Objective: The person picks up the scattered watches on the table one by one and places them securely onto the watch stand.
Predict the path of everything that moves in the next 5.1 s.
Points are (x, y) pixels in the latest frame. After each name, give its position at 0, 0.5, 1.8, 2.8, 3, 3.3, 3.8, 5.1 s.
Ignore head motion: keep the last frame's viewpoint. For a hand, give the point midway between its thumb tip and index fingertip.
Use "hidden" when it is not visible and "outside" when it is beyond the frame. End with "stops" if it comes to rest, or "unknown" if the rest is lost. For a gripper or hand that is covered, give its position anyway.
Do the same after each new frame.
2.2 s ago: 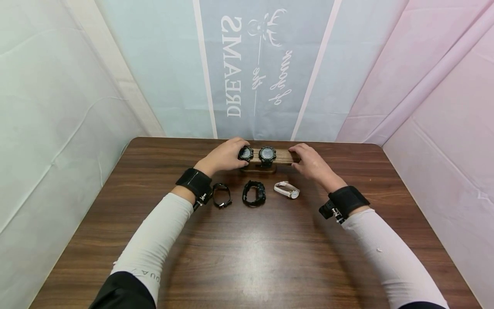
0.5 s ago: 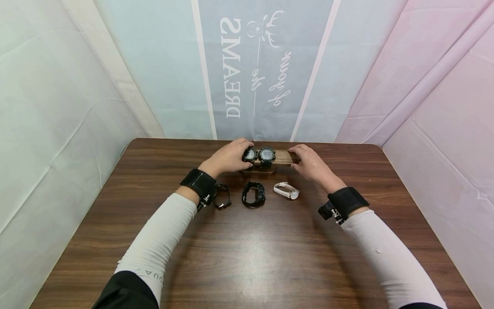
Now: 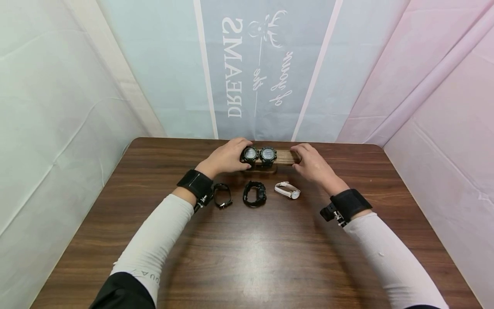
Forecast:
white strap watch: (288, 191) (288, 191) (287, 191) (272, 191) (269, 193) (267, 195) (266, 198) (264, 203)
left hand: (255, 155) (248, 156) (247, 190) (260, 193) (261, 192) (262, 194) (262, 197) (259, 199)
right hand: (297, 158) (300, 168) (294, 198) (284, 196) (281, 199) (278, 201) (277, 204) (271, 208)

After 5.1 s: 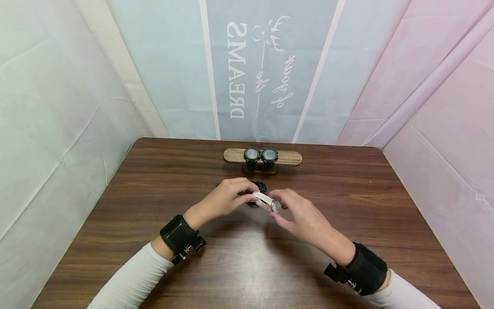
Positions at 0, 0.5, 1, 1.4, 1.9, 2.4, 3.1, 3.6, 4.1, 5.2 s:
white strap watch: (266, 202) (265, 202) (264, 202) (266, 203) (269, 202) (272, 201) (275, 205) (283, 200) (290, 193) (305, 178)
left hand: (261, 198) (258, 197) (257, 199) (259, 204) (262, 209) (267, 214) (268, 211) (249, 183) (240, 165) (235, 155)
right hand: (273, 207) (273, 207) (272, 208) (275, 207) (278, 202) (277, 200) (279, 205) (287, 200) (294, 192) (309, 176)

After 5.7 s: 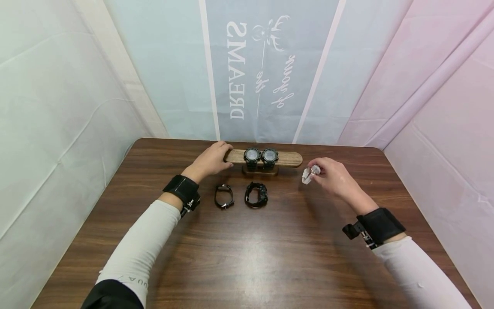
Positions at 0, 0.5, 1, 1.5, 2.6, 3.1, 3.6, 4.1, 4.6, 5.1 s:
white strap watch: (310, 174) (310, 169) (308, 165) (306, 161) (300, 161) (298, 161) (297, 161) (296, 160) (291, 160) (287, 159)
right hand: (315, 172) (314, 167) (312, 163) (309, 160) (301, 162) (299, 162) (299, 162) (297, 163) (292, 162) (287, 161)

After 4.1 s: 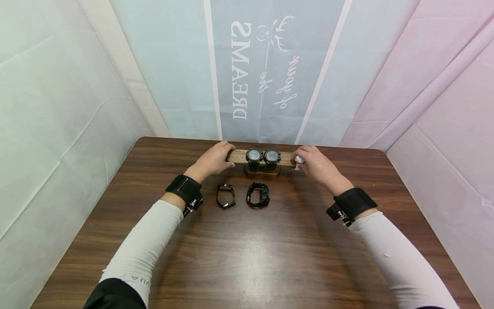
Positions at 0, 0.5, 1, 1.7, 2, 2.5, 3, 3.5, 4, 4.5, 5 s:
white strap watch: (299, 161) (293, 161) (290, 160) stops
right hand: (300, 164) (295, 163) (290, 161) (292, 161) (293, 160) (289, 160) stops

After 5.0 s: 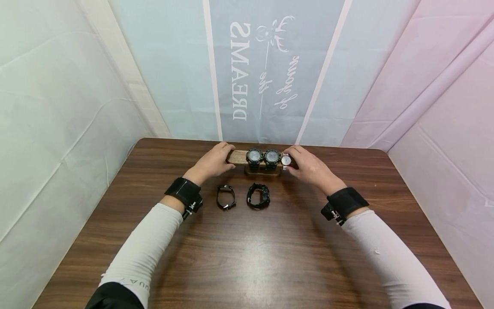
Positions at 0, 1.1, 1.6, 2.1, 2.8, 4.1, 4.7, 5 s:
left hand: (237, 157) (234, 168) (241, 182) (245, 192) (247, 192) (250, 186) stops
right hand: (289, 161) (279, 171) (269, 186) (263, 199) (265, 200) (259, 203) (259, 195) (261, 196)

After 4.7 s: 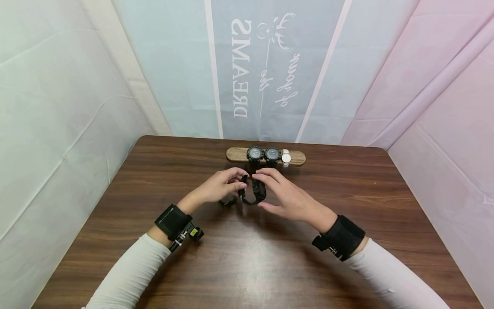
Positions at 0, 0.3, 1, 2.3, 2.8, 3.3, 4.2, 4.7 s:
chunky black watch with dark face: (252, 190) (253, 189) (255, 191) (250, 185) (247, 186) (244, 182) (227, 165) (220, 155)
left hand: (250, 182) (252, 181) (254, 181) (254, 188) (253, 188) (250, 183) (232, 167) (224, 157)
right hand: (259, 192) (262, 192) (257, 195) (256, 188) (257, 190) (264, 185) (286, 172) (298, 163)

